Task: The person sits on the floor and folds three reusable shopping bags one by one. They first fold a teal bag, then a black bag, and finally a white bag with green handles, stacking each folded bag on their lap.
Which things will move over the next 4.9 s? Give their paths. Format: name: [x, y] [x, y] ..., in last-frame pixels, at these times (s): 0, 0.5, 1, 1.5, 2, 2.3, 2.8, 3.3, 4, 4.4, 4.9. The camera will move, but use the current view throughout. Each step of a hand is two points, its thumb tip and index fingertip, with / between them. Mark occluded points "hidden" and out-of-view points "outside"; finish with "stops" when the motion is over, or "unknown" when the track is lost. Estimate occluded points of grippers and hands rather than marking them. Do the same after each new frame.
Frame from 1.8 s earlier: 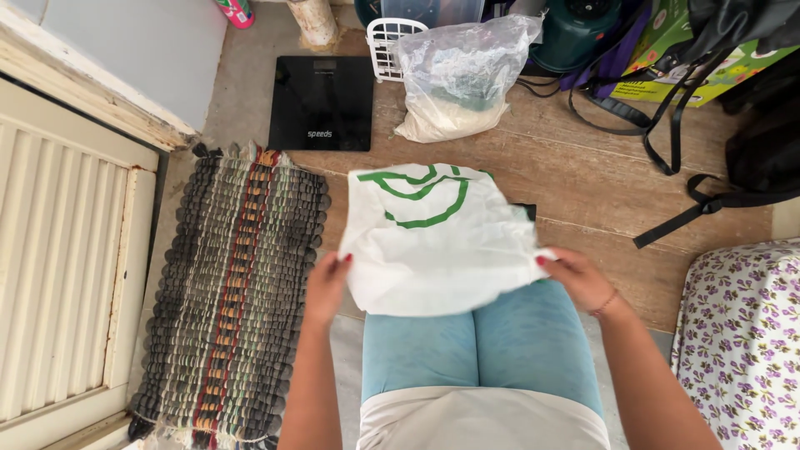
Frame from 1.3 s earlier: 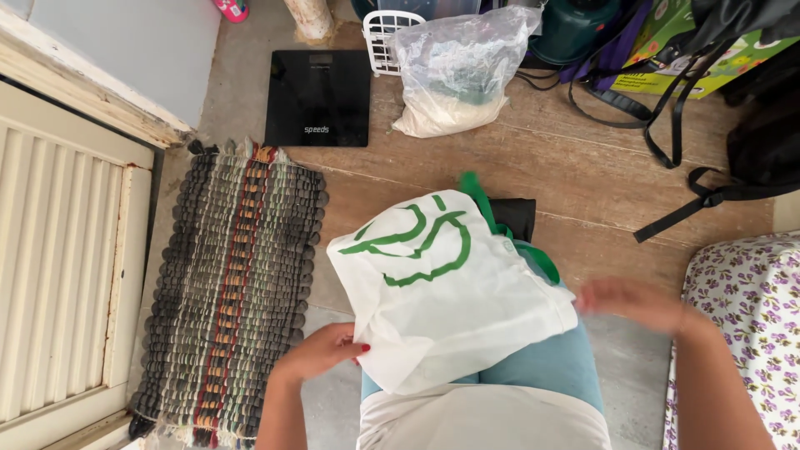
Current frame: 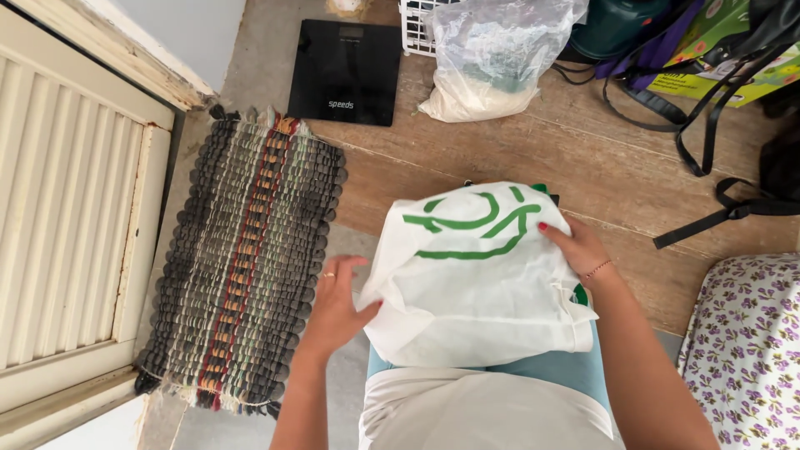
white shopping bag with green handles: [475, 275] [477, 273] [484, 278] [482, 288] [482, 291] [489, 300] [489, 307] [486, 302] [484, 314] stops
left hand: [378, 301]/[363, 268] [394, 294]/[383, 306] [397, 305]/[395, 302] [398, 327]/[390, 328] [407, 317]/[397, 313] [407, 327]/[397, 323] [407, 346]/[402, 313] [398, 347]/[410, 318] [427, 236]/[423, 229] [415, 233]/[420, 228] [411, 233]/[414, 231]
right hand: [542, 228]/[539, 220] [552, 228]/[550, 220] [518, 197]/[523, 175] [438, 176]/[445, 181] [439, 175]/[451, 177] [449, 182]/[463, 190] [441, 185]/[452, 191] [416, 325]/[404, 268] [504, 260]/[497, 242] [534, 265]/[537, 223] [564, 241]/[560, 226]

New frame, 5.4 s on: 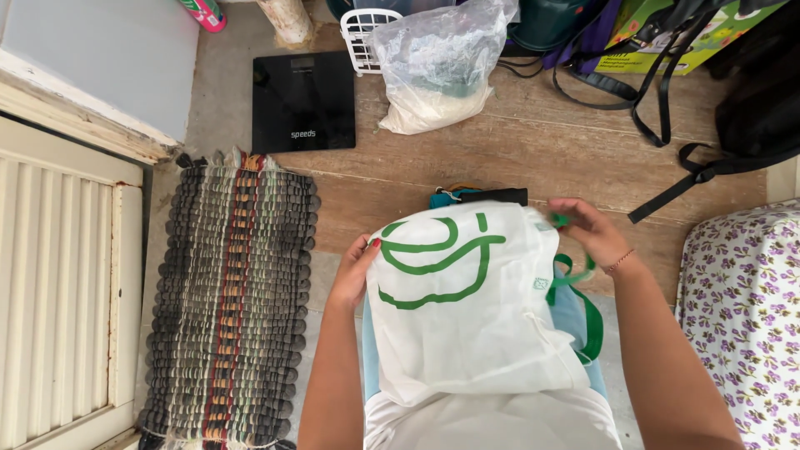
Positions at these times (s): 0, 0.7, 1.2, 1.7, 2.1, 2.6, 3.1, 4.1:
white shopping bag with green handles: [469, 305] [469, 309] [472, 316] [468, 323] [466, 327] [469, 313] [469, 303] [471, 278]
left hand: [377, 244]/[382, 245] [377, 243]/[382, 246] [388, 241]/[385, 249] [384, 253]/[388, 255] [398, 258]/[400, 273] [391, 240]/[393, 239] [382, 236]/[384, 233] [387, 234]/[385, 229]
right hand: [570, 232]/[557, 211] [507, 223]/[507, 229] [518, 233]/[519, 237] [506, 257]/[507, 254] [498, 267]/[495, 272] [488, 237]/[484, 248] [528, 227]/[515, 235] [529, 213]/[526, 210]

